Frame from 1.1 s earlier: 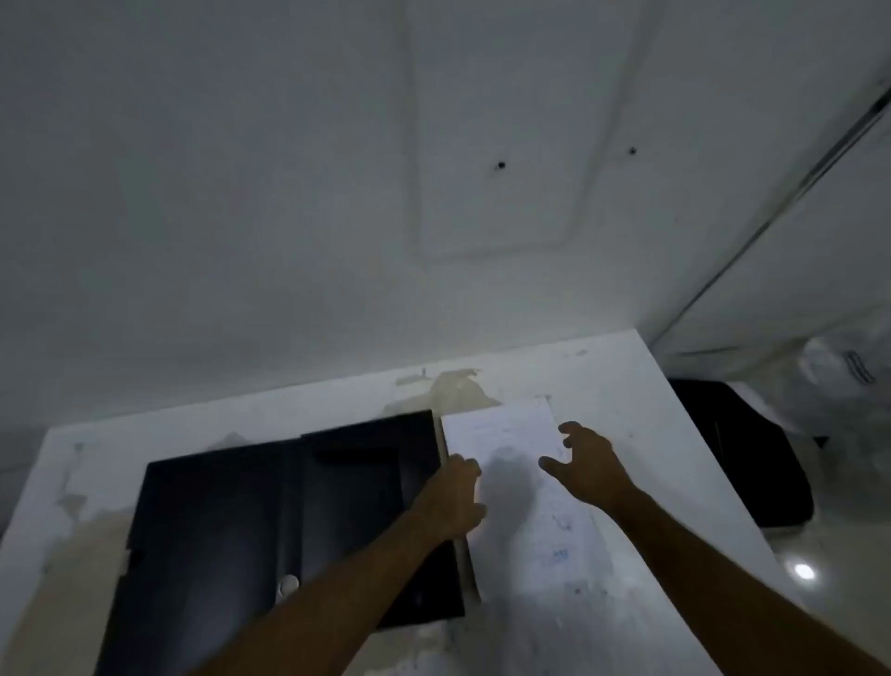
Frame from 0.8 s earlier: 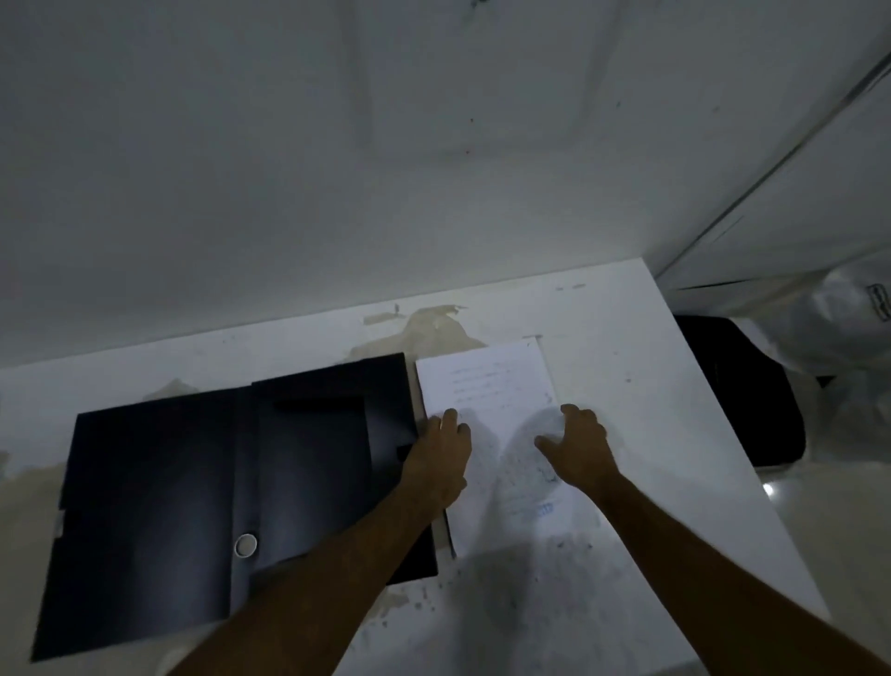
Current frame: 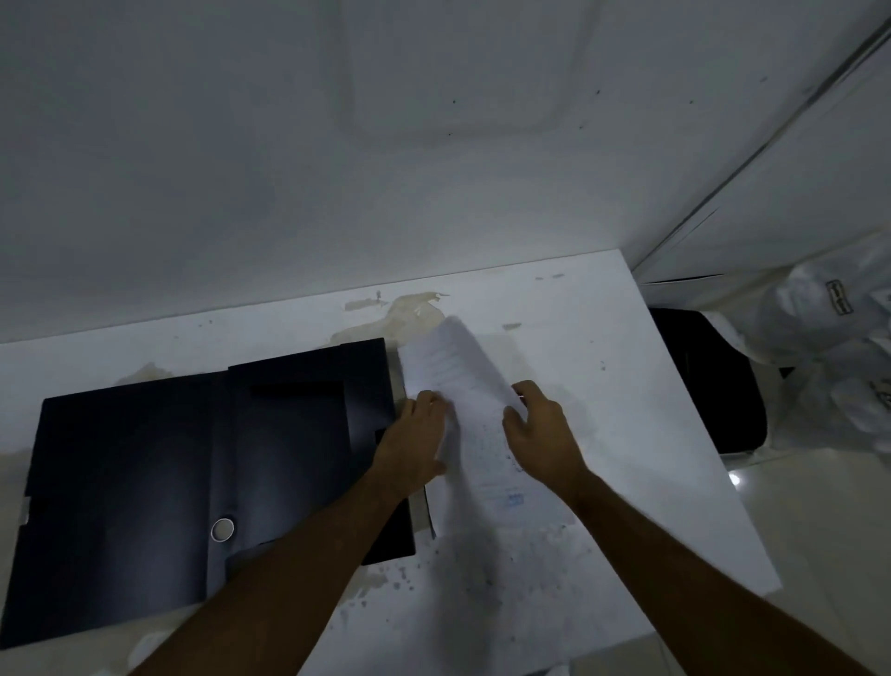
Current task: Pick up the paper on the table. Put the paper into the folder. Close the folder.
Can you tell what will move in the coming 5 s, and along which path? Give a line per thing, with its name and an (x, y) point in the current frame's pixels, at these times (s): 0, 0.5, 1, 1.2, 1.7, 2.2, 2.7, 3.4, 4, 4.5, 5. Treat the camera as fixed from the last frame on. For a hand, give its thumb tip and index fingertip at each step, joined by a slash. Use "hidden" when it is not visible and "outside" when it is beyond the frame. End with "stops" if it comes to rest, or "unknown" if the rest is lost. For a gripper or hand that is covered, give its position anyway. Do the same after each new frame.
white handwritten paper: (476, 429) (373, 396) (98, 488) (107, 500) (172, 470) (265, 463) (312, 456) (306, 455) (306, 455) (306, 455) hidden
black folder: (220, 484) (220, 484) (220, 484) (220, 484) (220, 484) (220, 484) (220, 484) (220, 484) (174, 492) (177, 501) (313, 459)
left hand: (452, 469)/(444, 402) (330, 402)/(339, 376) (50, 492)/(68, 465) (67, 500)/(82, 479) (130, 471)/(144, 457) (225, 471)/(235, 458) (299, 461)/(300, 454) (140, 516)/(26, 506) (34, 509)/(6, 516) (160, 464)/(173, 449) (404, 458)/(349, 408)
right hand: (504, 406)/(506, 398) (427, 364)/(419, 344) (317, 469)/(364, 396) (339, 467)/(374, 401) (341, 464)/(374, 404) (343, 465)/(375, 404) (348, 464)/(375, 405) (346, 466)/(377, 408) (348, 463)/(376, 407) (366, 458)/(380, 408) (403, 428)/(380, 412)

